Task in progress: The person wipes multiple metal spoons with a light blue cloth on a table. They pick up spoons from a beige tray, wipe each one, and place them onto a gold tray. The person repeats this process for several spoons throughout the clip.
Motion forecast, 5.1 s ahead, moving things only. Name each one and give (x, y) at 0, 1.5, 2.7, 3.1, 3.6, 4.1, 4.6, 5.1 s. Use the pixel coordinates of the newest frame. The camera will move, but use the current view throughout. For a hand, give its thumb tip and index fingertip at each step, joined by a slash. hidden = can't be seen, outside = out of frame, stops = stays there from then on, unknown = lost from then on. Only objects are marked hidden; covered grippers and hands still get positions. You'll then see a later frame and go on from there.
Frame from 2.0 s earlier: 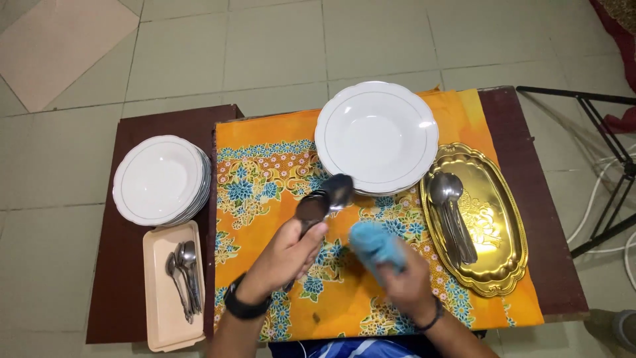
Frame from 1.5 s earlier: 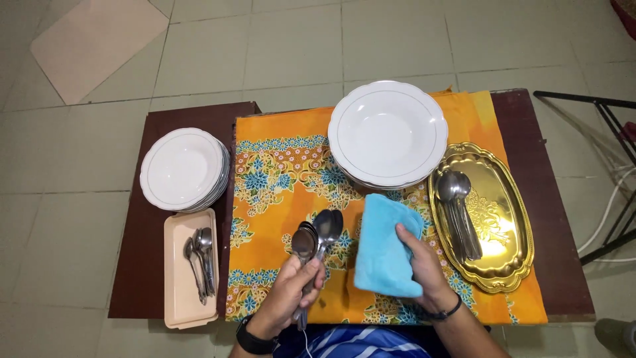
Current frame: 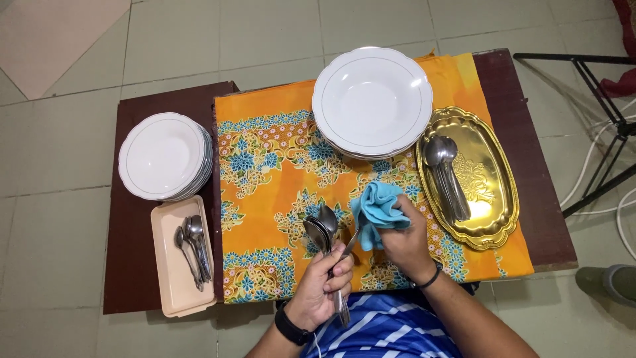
light blue cloth: (379, 211) (374, 218) (359, 238) (384, 231) (375, 225) (387, 203) (405, 206) (398, 212)
bunch of metal spoons: (323, 241) (323, 261) (319, 265) (320, 254) stops
metal spoon: (353, 240) (356, 236) (359, 209) (359, 228) (354, 240) (360, 226) (367, 229) (364, 230)
left hand: (342, 247)/(338, 252) (345, 260)/(344, 261) (338, 260)/(336, 256) (343, 253)/(346, 249) (345, 253)/(346, 250) (343, 255)/(344, 254) stops
right hand: (375, 213)/(371, 207) (366, 229)/(373, 214) (357, 257)/(353, 220) (392, 229)/(364, 205) (373, 231)/(375, 207) (385, 207)/(386, 196) (405, 211)/(392, 204) (396, 216)/(367, 224)

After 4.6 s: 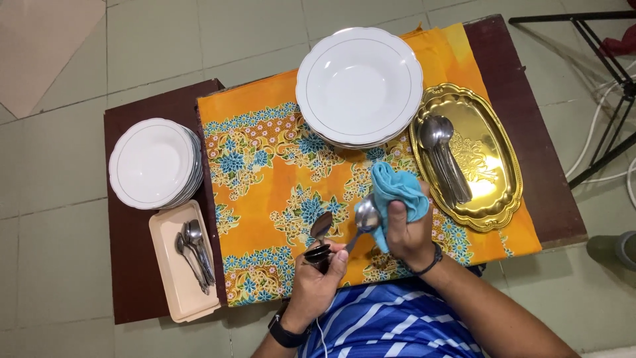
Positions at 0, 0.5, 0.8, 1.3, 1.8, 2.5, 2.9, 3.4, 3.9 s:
light blue cloth: (397, 197) (389, 206) (370, 201) (360, 208) (367, 205) (407, 175) (376, 205) (388, 202) (389, 203)
bunch of metal spoons: (319, 253) (319, 250) (326, 258) (347, 278) (321, 248) (329, 248) (333, 242) (319, 247) (328, 243)
metal spoon: (363, 222) (359, 224) (353, 223) (347, 235) (346, 227) (367, 212) (358, 230) (365, 221) (398, 165)
left hand: (344, 254)/(347, 253) (343, 252)/(346, 251) (345, 254)/(343, 241) (344, 255)/(332, 244) (343, 245)/(341, 238) (351, 248)/(354, 246) (354, 246)/(354, 245) (342, 254)/(346, 255) (352, 249)/(352, 245)
right hand: (397, 203)/(385, 195) (385, 211)/(359, 220) (370, 204)/(368, 195) (356, 219)/(361, 209) (363, 209)/(373, 193) (404, 170)/(394, 152) (369, 208)/(381, 202) (378, 203)/(394, 201) (380, 203)/(398, 204)

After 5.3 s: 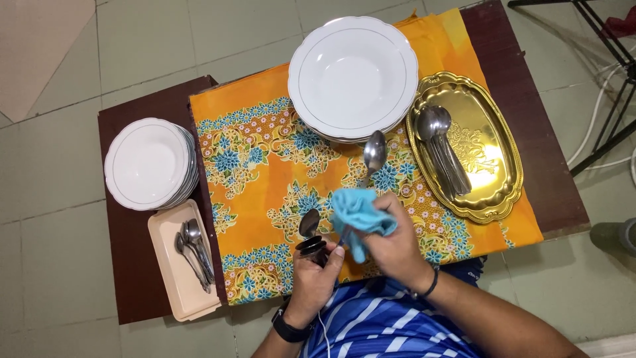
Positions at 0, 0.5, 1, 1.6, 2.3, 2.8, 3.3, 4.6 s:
light blue cloth: (360, 217) (370, 202) (363, 215) (369, 216) (374, 214) (367, 223) (370, 215) (337, 274)
bunch of metal spoons: (312, 247) (314, 253) (312, 252) (314, 251) (346, 288) (358, 292) (364, 287) (289, 214)
metal spoon: (371, 164) (371, 164) (372, 170) (380, 166) (386, 174) (376, 173) (374, 171) (318, 205)
left hand: (340, 249)/(339, 251) (341, 253)/(336, 258) (339, 253)/(334, 258) (342, 251)/(337, 259) (353, 255)/(339, 251) (351, 254)/(345, 250) (357, 253)/(348, 247) (318, 217)/(332, 226)
right hand: (355, 225)/(367, 222) (361, 204)/(379, 202) (357, 224)/(367, 222) (360, 226)/(372, 224) (363, 221)/(382, 218) (358, 228)/(378, 227) (361, 220)/(379, 219) (339, 287)/(351, 269)

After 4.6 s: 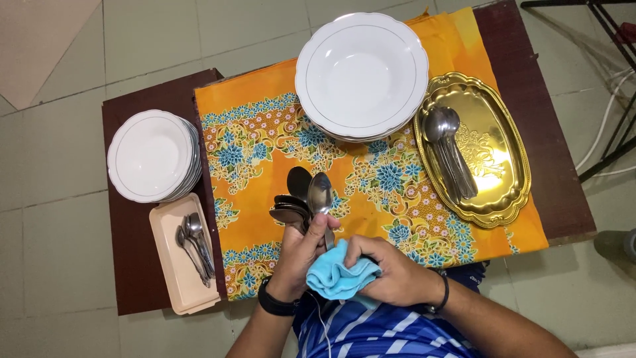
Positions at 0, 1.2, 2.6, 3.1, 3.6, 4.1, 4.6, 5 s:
light blue cloth: (340, 274) (355, 286) (365, 252) (329, 287) (356, 224) (369, 208) stops
bunch of metal spoons: (292, 212) (278, 209) (249, 212) (274, 217) (244, 212) (289, 215) (333, 191) (412, 168)
metal spoon: (322, 204) (305, 203) (277, 205) (302, 203) (276, 205) (318, 205) (401, 162) (435, 139)
left hand: (321, 216)/(336, 226) (308, 205)/(321, 210) (282, 201)/(283, 210) (309, 213)/(305, 227) (279, 200)/(277, 215) (328, 209)/(328, 221) (347, 200)/(366, 198) (402, 181)/(399, 171)
right hand: (341, 288)/(354, 270) (355, 291)/(356, 280) (371, 258)/(370, 252) (338, 291)/(336, 287) (357, 206)/(356, 205) (344, 241)/(338, 229) (404, 199)/(402, 192) (444, 178)/(442, 165)

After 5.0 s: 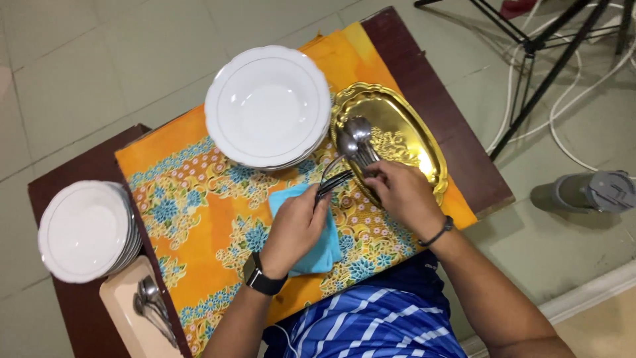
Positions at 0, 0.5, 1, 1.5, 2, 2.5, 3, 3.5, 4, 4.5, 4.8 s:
light blue cloth: (313, 239) (313, 239) (301, 231) (296, 235) (300, 212) (280, 235) (287, 231) (308, 203) (288, 236) (318, 191) (327, 212)
bunch of metal spoons: (332, 183) (286, 200) (211, 250) (217, 253) (222, 251) (250, 254) (260, 257) (264, 257) (267, 265) (264, 271) (259, 271)
metal spoon: (351, 149) (360, 140) hidden hidden hidden hidden hidden hidden hidden hidden hidden
metal spoon: hidden hidden (244, 226) (247, 228) (252, 226) (269, 227) (282, 251) (291, 227) (291, 233) (291, 238) (284, 230)
left hand: (323, 199)/(323, 188) (288, 215)/(289, 211) (239, 247)/(232, 263) (244, 257)/(239, 262) (247, 262)/(238, 260) (275, 259)/(276, 290) (277, 264)/(289, 261) (281, 266)/(284, 263) (283, 274)/(289, 266) (276, 277)/(284, 266) (272, 275)/(268, 247)
right hand: (368, 183)/(364, 171) (362, 174)/(376, 176) (299, 226)/(311, 179) (290, 227)/(297, 187) (304, 201)/(315, 162) (276, 267)/(272, 236) (286, 238)/(296, 238) (308, 207)/(315, 202) (287, 242)/(285, 244) (325, 192)/(330, 171) (327, 212)/(327, 197)

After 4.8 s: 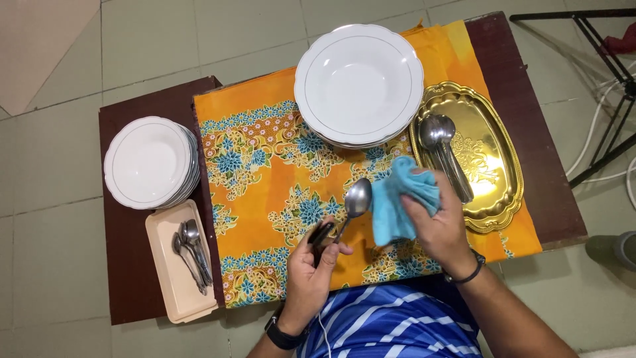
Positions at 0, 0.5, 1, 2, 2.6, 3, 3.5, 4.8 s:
light blue cloth: (402, 199) (381, 211) (369, 213) (381, 216) (359, 228) (379, 193) (388, 185) (349, 264)
bunch of metal spoons: (320, 239) (321, 251) (319, 251) (320, 249) (318, 251) (312, 239) (330, 243) (304, 213)
metal spoon: (354, 206) (359, 225) (353, 228) (359, 225) (359, 201) (349, 207) (355, 237) (324, 209)
left hand: (335, 245)/(331, 218) (340, 254)/(346, 244) (337, 254)/(343, 247) (336, 253)/(346, 243) (336, 252)/(344, 253) (331, 247)/(338, 235) (348, 254)/(348, 251) (327, 222)/(340, 218)
right hand: (405, 198)/(406, 184) (379, 217)/(378, 200) (365, 222)/(372, 223) (380, 222)/(386, 212) (349, 250)/(359, 222) (401, 199)/(391, 176) (388, 189)/(389, 175) (357, 267)/(335, 221)

